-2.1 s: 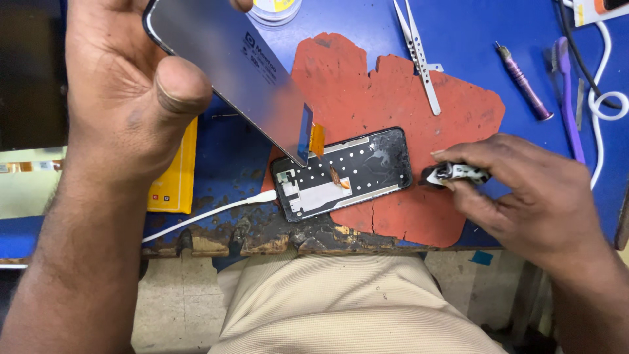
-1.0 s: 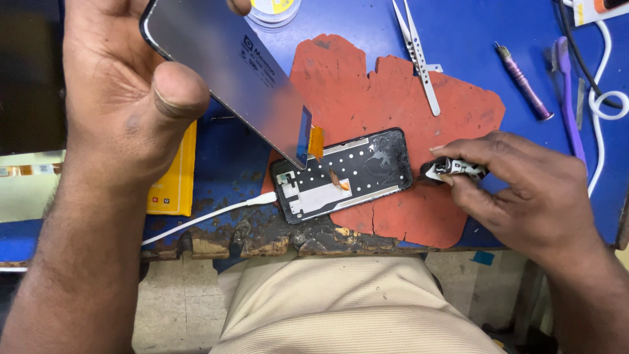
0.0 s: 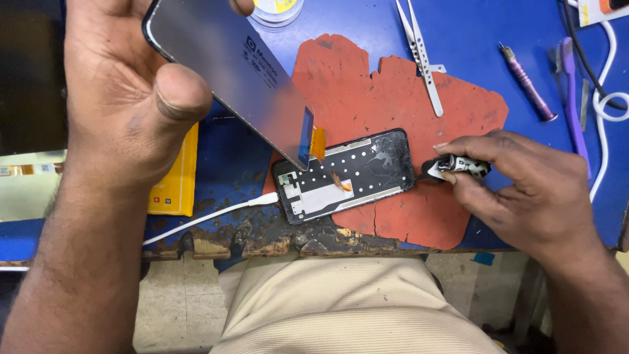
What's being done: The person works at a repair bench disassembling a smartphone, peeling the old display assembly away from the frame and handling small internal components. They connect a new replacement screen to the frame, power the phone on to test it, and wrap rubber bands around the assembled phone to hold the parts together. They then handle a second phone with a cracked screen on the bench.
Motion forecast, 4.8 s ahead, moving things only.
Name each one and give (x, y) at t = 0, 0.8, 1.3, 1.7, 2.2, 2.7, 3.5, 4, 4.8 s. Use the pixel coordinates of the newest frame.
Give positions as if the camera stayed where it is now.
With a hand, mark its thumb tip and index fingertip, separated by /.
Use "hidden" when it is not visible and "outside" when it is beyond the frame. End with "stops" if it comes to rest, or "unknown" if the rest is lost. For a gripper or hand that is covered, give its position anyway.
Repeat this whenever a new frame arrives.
replacement phone screen: (237, 76) (236, 75) (236, 75) (236, 75) (236, 73) (237, 74) (237, 74) (236, 97) (288, 231)
crumpled black glue tube: (456, 168) (456, 168) (456, 161) (456, 156) (457, 154) (457, 155) (456, 165) (499, 153) (512, 136)
left hand: (190, 107)/outside (190, 111)/outside (188, 112)/outside (191, 111)/outside (191, 111)/outside (191, 109)/outside (191, 111)/outside (193, 145)/outside (322, 318)/(249, 158)
right hand: (456, 173)/(454, 142) (455, 173)/(454, 143) (450, 166)/(454, 138) (451, 161)/(456, 134) (451, 157)/(458, 131) (451, 158)/(456, 132) (452, 170)/(457, 143) (498, 158)/(517, 139) (468, 165)/(496, 152)

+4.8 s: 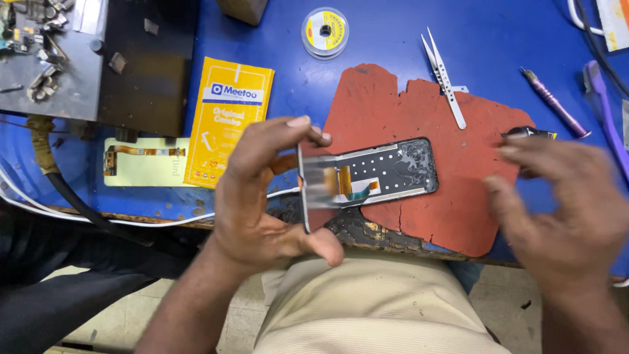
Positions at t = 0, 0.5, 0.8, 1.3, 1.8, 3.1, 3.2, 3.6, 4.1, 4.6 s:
replacement phone screen: (318, 187) (356, 192) (392, 185) (401, 170) (380, 173) (376, 174) (380, 173) (391, 174) (361, 165) (303, 178)
black phone body: (378, 173) (378, 173) (378, 173) (378, 173) (378, 173) (378, 173) (377, 173) (393, 176) (363, 165) (295, 180)
white charging cable: (192, 219) (192, 219) (192, 219) (192, 219) (192, 219) (192, 219) (192, 219) (192, 219) (174, 240) (190, 274)
left hand: (341, 265)/(296, 130) (384, 257)/(333, 137) (396, 239)/(366, 131) (386, 214)/(375, 118) (315, 221)/(322, 188) (355, 196)/(353, 155) (369, 196)/(369, 137) (377, 197)/(374, 152) (347, 178)/(332, 150) (296, 150)/(296, 125)
right hand: (495, 174)/(517, 158) (391, 259)/(399, 151) (405, 225)/(422, 128) (449, 208)/(423, 167) (435, 206)/(409, 174) (439, 182)/(398, 172) (438, 183)/(395, 173) (426, 198)/(404, 176) (383, 173)/(381, 139) (323, 170)/(315, 144)

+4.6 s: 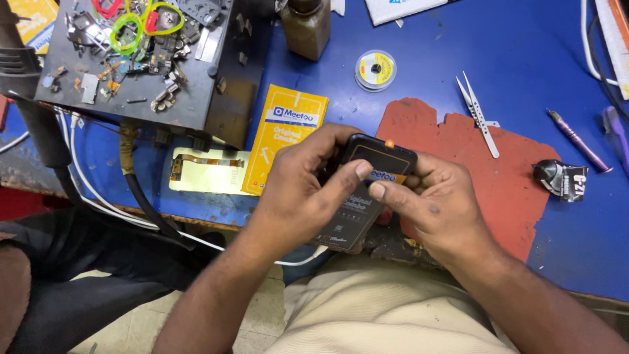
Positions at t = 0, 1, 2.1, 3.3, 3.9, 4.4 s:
replacement phone screen: (362, 194) (319, 158) (329, 154) (238, 180) (198, 191) (199, 191)
black phone body: (362, 194) (315, 157) (319, 155) (215, 187) (173, 198) (172, 200)
white charging cable: (293, 263) (309, 244) (308, 242) (258, 250) (241, 254) (242, 252)
left hand: (365, 168)/(363, 147) (315, 151)/(292, 112) (319, 145)/(300, 105) (244, 175)/(246, 139) (201, 186)/(193, 147) (204, 187)/(200, 148)
right hand: (377, 188)/(369, 165) (344, 193)/(369, 144) (348, 187)/(361, 141) (310, 114)/(309, 104) unknown

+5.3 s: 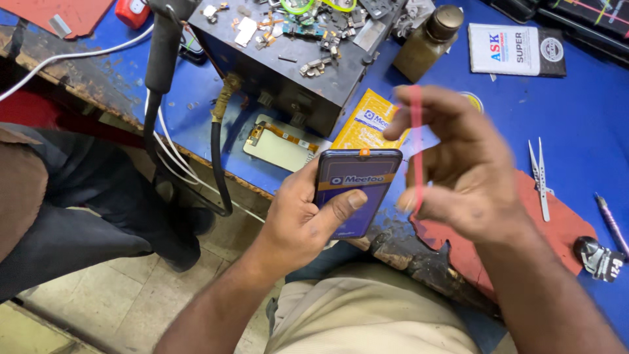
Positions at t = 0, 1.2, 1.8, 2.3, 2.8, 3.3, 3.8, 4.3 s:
replacement phone screen: (354, 192) (315, 170) (357, 181) (273, 206) (274, 218) (292, 231) (291, 226) (284, 210)
black phone body: (354, 192) (315, 170) (357, 181) (273, 206) (274, 218) (292, 231) (291, 226) (284, 210)
white charging cable: (254, 215) (313, 248) (248, 240) (172, 195) (197, 162) (234, 155) (222, 129) (194, 118)
pink rubber band: (417, 149) (337, 163) (371, 195) (272, 223) (263, 227) (276, 222) (267, 225) (260, 226)
yellow rubber band: hidden hidden hidden hidden hidden (343, 186) (313, 218) (286, 210)
left hand: (363, 197)/(363, 166) (325, 170)/(315, 128) (354, 245)/(349, 198) (253, 207)/(250, 188) (276, 209)/(284, 190) (308, 224)/(315, 205) (283, 204)/(272, 195) (263, 192)/(248, 162)
right hand: (405, 198)/(409, 103) (347, 206)/(347, 161) (350, 206)/(352, 185) (359, 206)/(355, 202) outside (347, 182)/(344, 182) (321, 263)/(313, 217) (340, 232)/(328, 222)

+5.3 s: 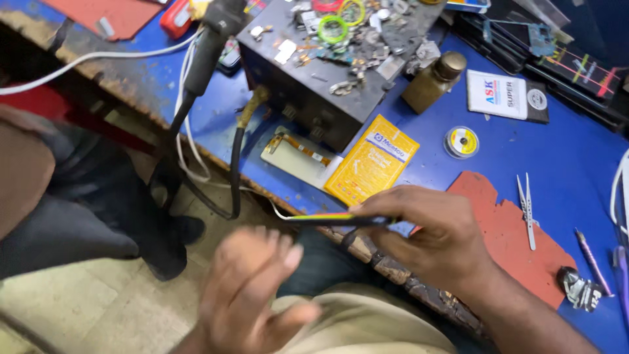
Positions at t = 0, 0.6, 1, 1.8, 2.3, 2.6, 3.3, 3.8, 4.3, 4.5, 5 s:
replacement phone screen: (339, 218) (299, 203) (287, 207) (356, 219) (332, 220) (373, 232) (360, 220) (337, 232) (339, 234) (362, 234) (371, 231)
black phone body: (339, 221) (299, 203) (287, 207) (356, 219) (332, 220) (373, 232) (360, 220) (337, 232) (339, 234) (362, 234) (371, 231)
white charging cable: (278, 212) (223, 207) (274, 259) (248, 233) (237, 220) (266, 220) (253, 232) (294, 288) (296, 287) (253, 240) (252, 236)
pink rubber band: (329, 214) (315, 192) (301, 198) (327, 210) (342, 218) (397, 225) (378, 214) (347, 241) (346, 243) (350, 233) (359, 210)
yellow rubber band: (319, 217) (293, 203) (278, 196) (305, 203) (322, 208) (377, 231) (355, 218) (328, 218) (329, 223) (341, 227) (372, 237)
green rubber band: (332, 29) (329, 22) (358, 21) (376, 212) (419, 224) (402, 236) (360, 218) (346, 203) (347, 205) (361, 229) (397, 221)
yellow rubber band: hidden hidden hidden hidden (370, 220) (372, 224) (376, 234) (377, 229) (424, 206) (365, 227) (383, 237)
left hand: (312, 291)/(284, 254) (312, 208)/(316, 191) (300, 204)/(310, 173) (353, 238)/(371, 215) (347, 223)/(359, 211) (377, 247)/(392, 221) (364, 237)/(364, 234) (355, 228)/(368, 213) (360, 230)/(373, 212) (372, 255)/(374, 237) (356, 253)/(364, 238)
right hand: (367, 235)/(360, 212) (339, 37)/(342, 26) (382, 43)/(384, 42) (387, 230)/(379, 182) (508, 223)/(495, 255) (429, 224)/(411, 198) (400, 225)/(416, 198) (386, 228)/(401, 195) (411, 225)/(410, 186) (380, 247)/(374, 213) (392, 247)/(387, 227)

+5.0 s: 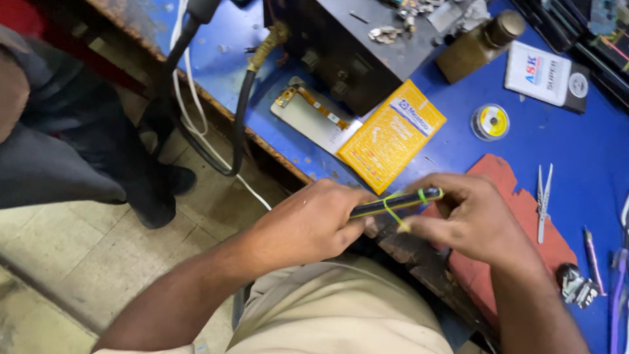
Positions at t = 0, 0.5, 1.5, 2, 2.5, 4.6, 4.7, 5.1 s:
replacement phone screen: (388, 205) (372, 158) (376, 183) (402, 212) (395, 229) (317, 159) (314, 163) (338, 167)
black phone body: (388, 205) (372, 158) (376, 183) (402, 208) (395, 229) (317, 159) (314, 163) (338, 167)
white charging cable: (255, 195) (249, 186) (259, 181) (288, 177) (274, 193) (248, 168) (248, 166) (257, 178)
pink rubber band: (377, 180) (389, 157) (399, 187) (445, 202) hidden (334, 149) (335, 154) (359, 159)
yellow rubber band: (388, 210) (367, 149) (369, 180) (397, 203) (401, 221) (302, 153) (299, 158) (327, 161)
green rubber band: (423, 197) (393, 128) (397, 168) (404, 216) (431, 232) (317, 130) (314, 141) (344, 142)
yellow rubber band: (395, 211) (379, 209) (378, 217) (437, 229) (380, 221) (316, 181) (314, 185) (332, 188)
left hand: (369, 226)/(378, 211) (370, 191)/(375, 190) (368, 216)/(376, 205) (398, 235)/(411, 209) (359, 222)/(371, 202) (332, 193)/(351, 159) (329, 196)/(347, 159) (348, 201)/(370, 181)
right hand: (403, 223)/(400, 201) (426, 243)/(427, 252) (420, 232)/(426, 232) (492, 212)/(485, 210) (380, 246)/(400, 198) unknown

